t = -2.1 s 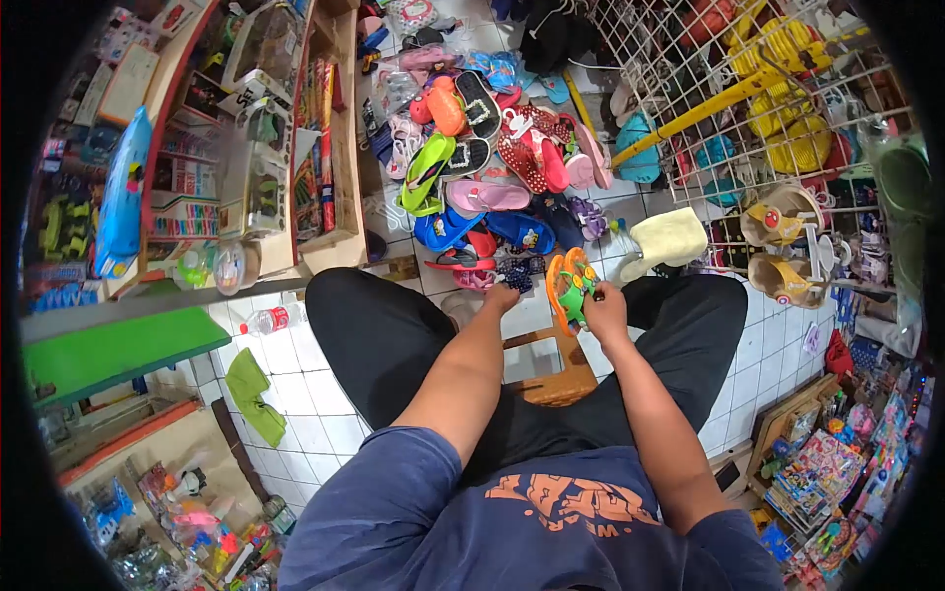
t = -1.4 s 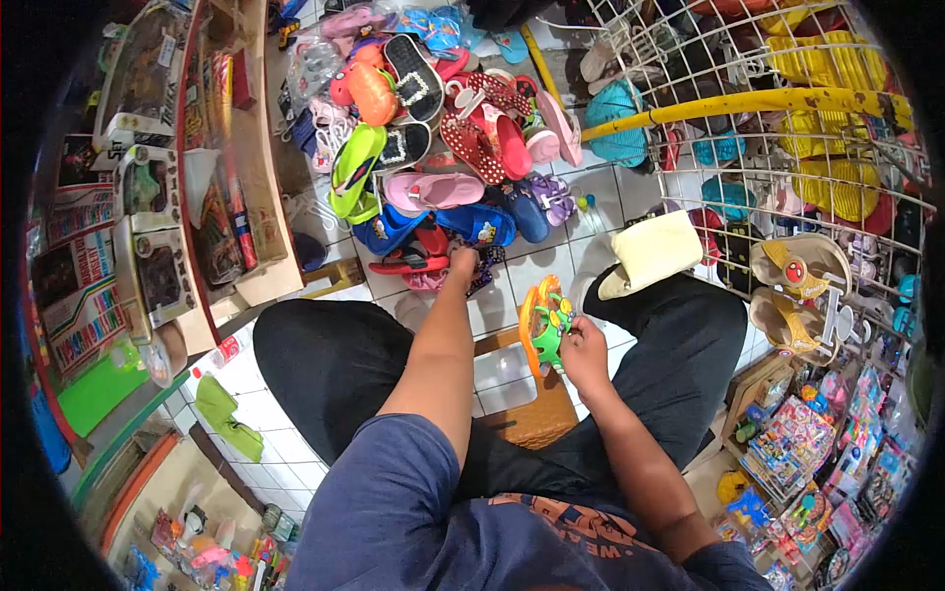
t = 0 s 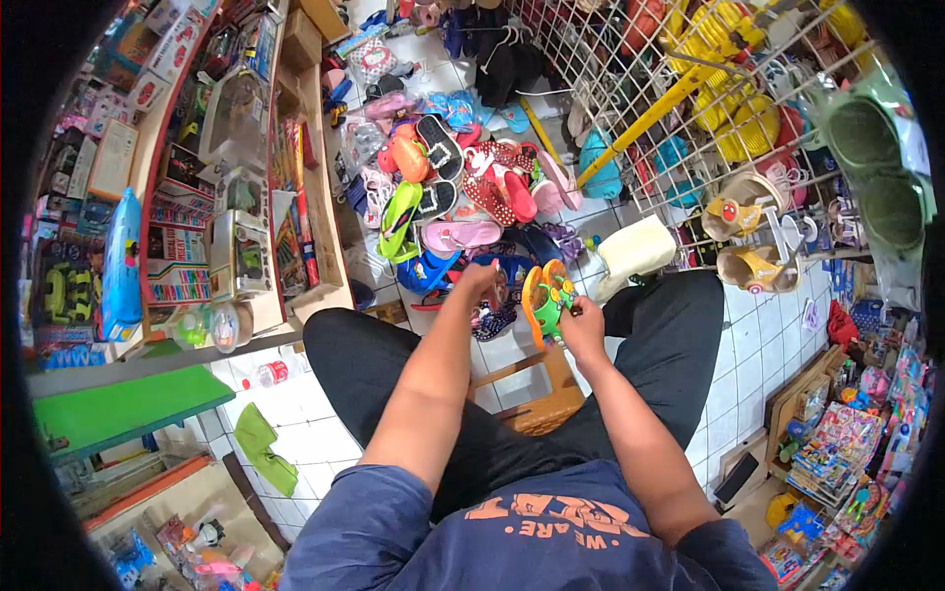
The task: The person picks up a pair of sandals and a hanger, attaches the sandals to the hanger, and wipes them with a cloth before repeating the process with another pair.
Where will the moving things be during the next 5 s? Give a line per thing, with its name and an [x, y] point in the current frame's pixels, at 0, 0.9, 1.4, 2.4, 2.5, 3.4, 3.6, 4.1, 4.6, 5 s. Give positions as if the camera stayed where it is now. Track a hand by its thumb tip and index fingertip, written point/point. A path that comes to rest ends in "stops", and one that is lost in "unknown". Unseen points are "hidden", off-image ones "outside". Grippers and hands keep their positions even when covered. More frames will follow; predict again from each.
orange and green flip-flop pair: [548, 300] [575, 275] [582, 277] [583, 272] [583, 272] [584, 273] [584, 270] [595, 269] stops
red sandals with white hanger: [492, 290] [495, 298] [502, 293] [529, 327] [529, 331] [540, 326] [530, 314] [544, 297] [535, 301] [534, 312]
left hand: [499, 272]/[496, 284] [422, 270]/[429, 282] [434, 259]/[438, 277] [481, 288]/[496, 286] [484, 297]/[496, 292] [515, 326]/[472, 316] [552, 377]/[536, 373] [548, 334]/[535, 318] [540, 328]/[488, 266] [533, 333]/[488, 289]
right hand: [562, 309]/[564, 310] [572, 281]/[565, 274] [580, 282]/[567, 274] [583, 291]/[576, 283] [582, 291]/[575, 284] [580, 294]/[573, 288] [577, 292]/[569, 283] [573, 291]/[569, 282] [580, 272]/[572, 267] [589, 284]/[583, 275]

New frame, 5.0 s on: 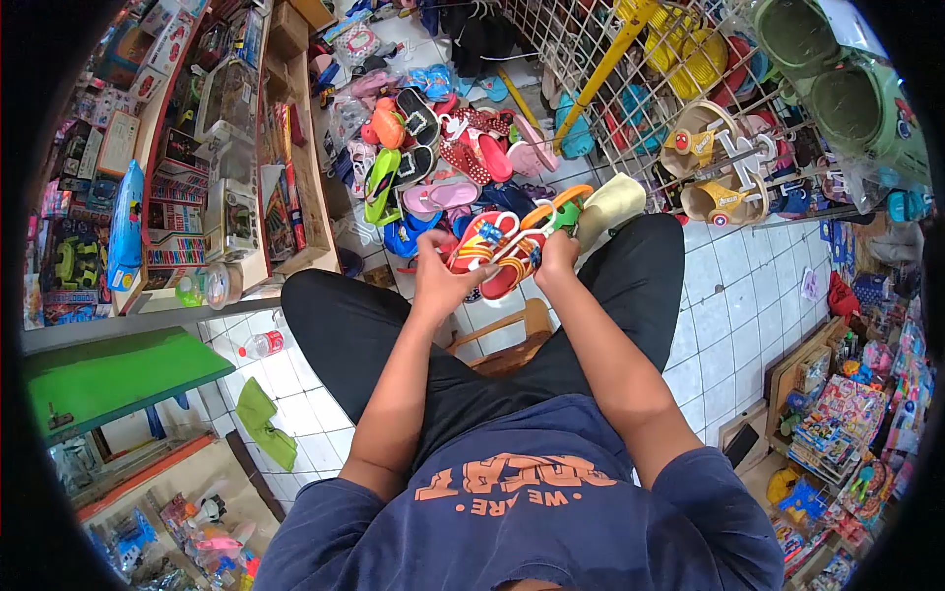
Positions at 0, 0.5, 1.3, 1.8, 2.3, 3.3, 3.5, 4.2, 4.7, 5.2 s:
orange and green flip-flop pair: [560, 211] [561, 212] [553, 208] [556, 209] [561, 204] [501, 220] [487, 202] [441, 166] stops
red sandals with white hanger: [495, 253] [493, 255] [498, 289] [499, 286] [496, 276] [413, 255] [414, 252] [402, 220] [494, 284] [503, 324]
left hand: [491, 270]/[449, 231] [485, 277]/[471, 280] [477, 323]/[488, 265] [469, 304]/[482, 271] [462, 298]/[466, 234] [395, 243]/[393, 235] [393, 239]/[396, 228] [368, 248]/[376, 197] [492, 335]/[435, 228] [520, 420]/[442, 274]
right hand: [556, 230]/[551, 223] [558, 229]/[551, 227] [558, 232]/[555, 236] [559, 232]/[560, 236] [562, 223]/[549, 224] [510, 215]/[519, 222] [489, 198]/[498, 202] [414, 227]/[415, 179] [511, 280]/[508, 225] [531, 318]/[501, 246]

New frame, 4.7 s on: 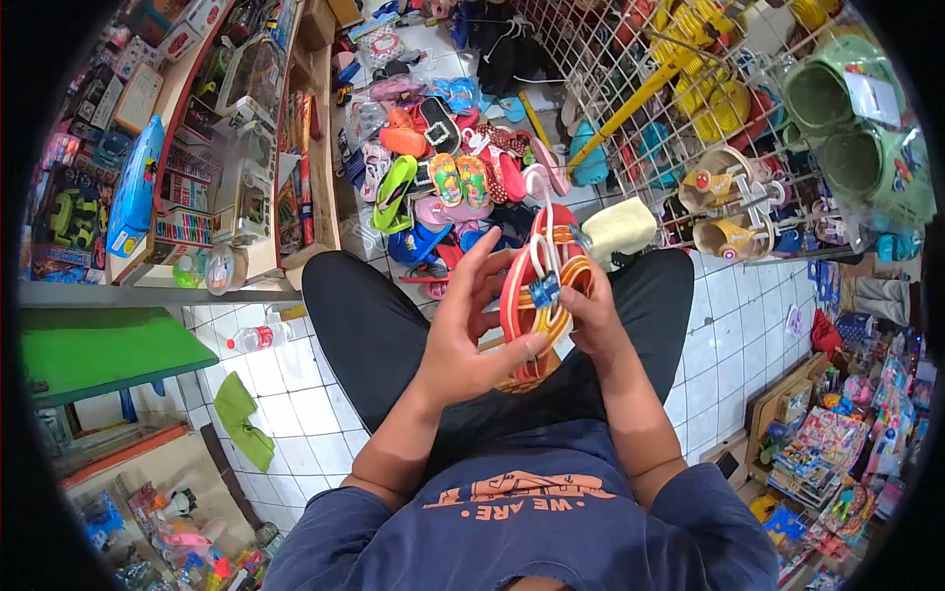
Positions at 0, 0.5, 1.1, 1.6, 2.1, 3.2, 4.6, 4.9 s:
red sandals with white hanger: [543, 295] [565, 331] [558, 296] [515, 315] [520, 305] [530, 301] [526, 309] [527, 325]
left hand: [546, 342]/[496, 234] [583, 420]/[526, 277] [497, 293]/[513, 248] [509, 302]/[522, 282] [498, 269]/[520, 264] [529, 295]/[521, 246] [510, 280]/[507, 270] [518, 286]/[540, 275]
right hand: [558, 293]/[550, 242] [590, 327]/[553, 260] [552, 309]/[606, 261] [529, 293]/[532, 276] [545, 271]/[549, 269] [547, 269]/[552, 268] [548, 267]/[545, 252] [550, 257]/[535, 246]

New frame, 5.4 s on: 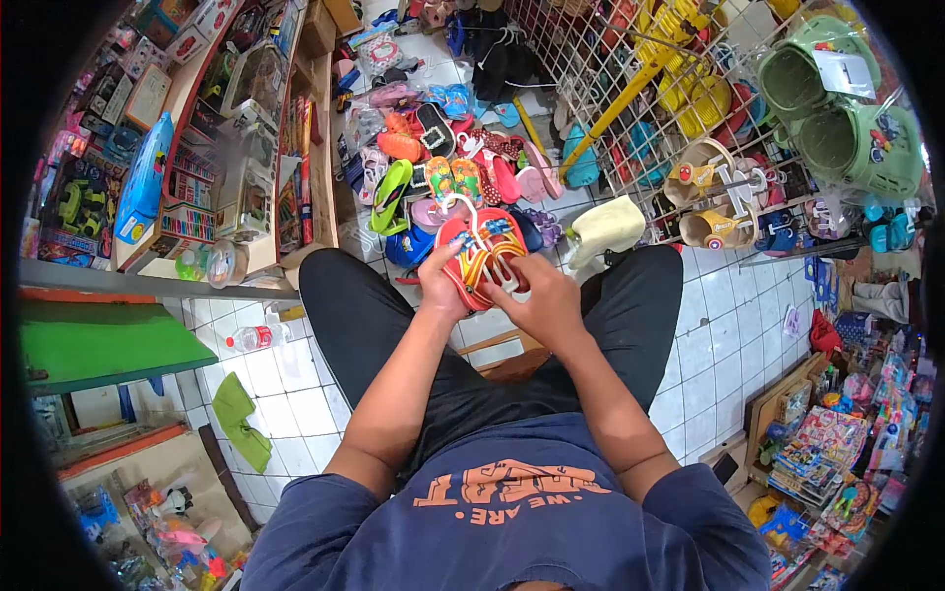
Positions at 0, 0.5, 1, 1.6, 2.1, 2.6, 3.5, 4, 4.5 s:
red sandals with white hanger: [483, 256] [481, 252] [487, 251] [509, 254] [538, 228] [521, 232] [467, 239] [478, 237] [474, 230]
left hand: [456, 243]/[486, 222] [445, 240]/[462, 202] [467, 255]/[489, 231] [493, 255]/[504, 232] [508, 251]/[499, 247] [514, 260]/[503, 238] [437, 228]/[475, 209] [453, 233]/[482, 218] [454, 236]/[481, 222]
right hand: [493, 287]/[515, 265] [505, 277]/[527, 256] [500, 290]/[514, 253] [500, 289]/[537, 229] [516, 252]/[569, 221] [508, 258]/[555, 228] [584, 221]/[592, 247] [590, 230]/[586, 240] [571, 241]/[599, 245]

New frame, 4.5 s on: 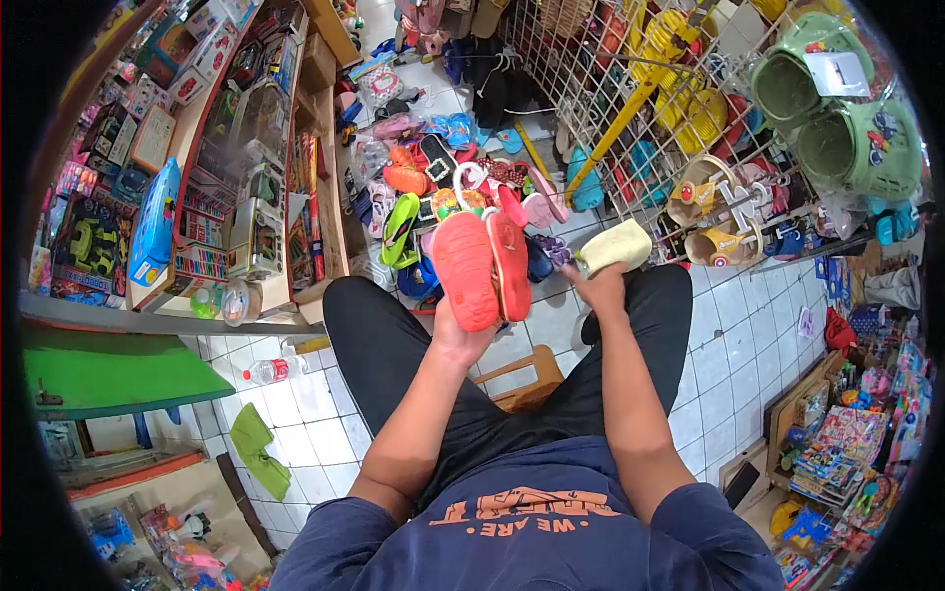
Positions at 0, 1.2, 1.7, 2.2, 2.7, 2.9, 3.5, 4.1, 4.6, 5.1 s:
red sandals with white hanger: [480, 267] [461, 310] [456, 259] [484, 289] [541, 280] [585, 284] [580, 339] [546, 302] [502, 247] [510, 342]
pale yellow cloth: [616, 247] [631, 229] [586, 305] [533, 286] [593, 277] [648, 283] [649, 291] [630, 272] [563, 354] [544, 291]
left hand: [461, 274]/[487, 259] [443, 291]/[500, 281] [454, 268]/[473, 253] [488, 284]/[503, 277] [520, 288]/[498, 263] [573, 289]/[579, 253] [572, 281]/[593, 267] [522, 259]/[560, 235] [437, 242]/[498, 214] [444, 259]/[507, 222]
right hand: [578, 268]/[607, 269] [648, 245]/[652, 243] [678, 230]/[643, 234] [612, 244]/[571, 236] [555, 295]/[560, 273] [589, 319]/[601, 279] [611, 328]/[625, 267] [624, 320]/[615, 268] [571, 373]/[556, 354] [569, 326]/[525, 270]

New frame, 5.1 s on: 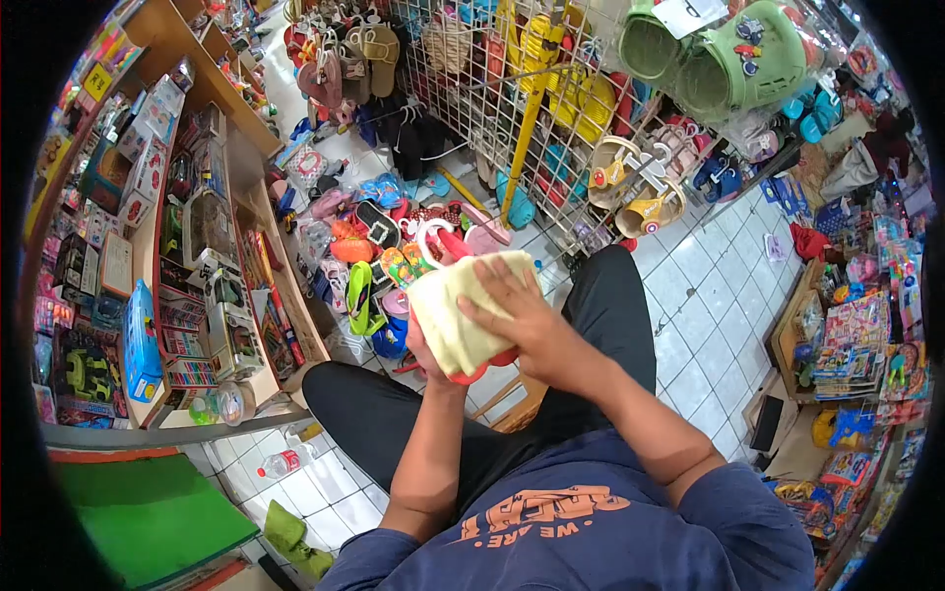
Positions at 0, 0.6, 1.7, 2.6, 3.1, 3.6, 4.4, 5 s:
red sandals with white hanger: [475, 365] [477, 317] [444, 304] [458, 316] [433, 306] [498, 322] [510, 348] [461, 340]
pale yellow cloth: [470, 309] [566, 252] [517, 326] [536, 280] [489, 352] [456, 286] [506, 262] [520, 388]
left hand: [395, 311]/[440, 262] [428, 324]/[467, 272] [405, 304]/[445, 256] [417, 307]/[446, 266] [398, 286]/[426, 269] [489, 311]/[483, 290] [489, 300]/[492, 310] [433, 289]/[444, 292]
right hand: [522, 334]/[462, 298] [557, 301]/[551, 276] [545, 354]/[521, 335] [563, 322]/[535, 299] [542, 374]/[502, 350] [482, 324]/[472, 279] [522, 288]/[515, 266] [585, 384]/[521, 384]

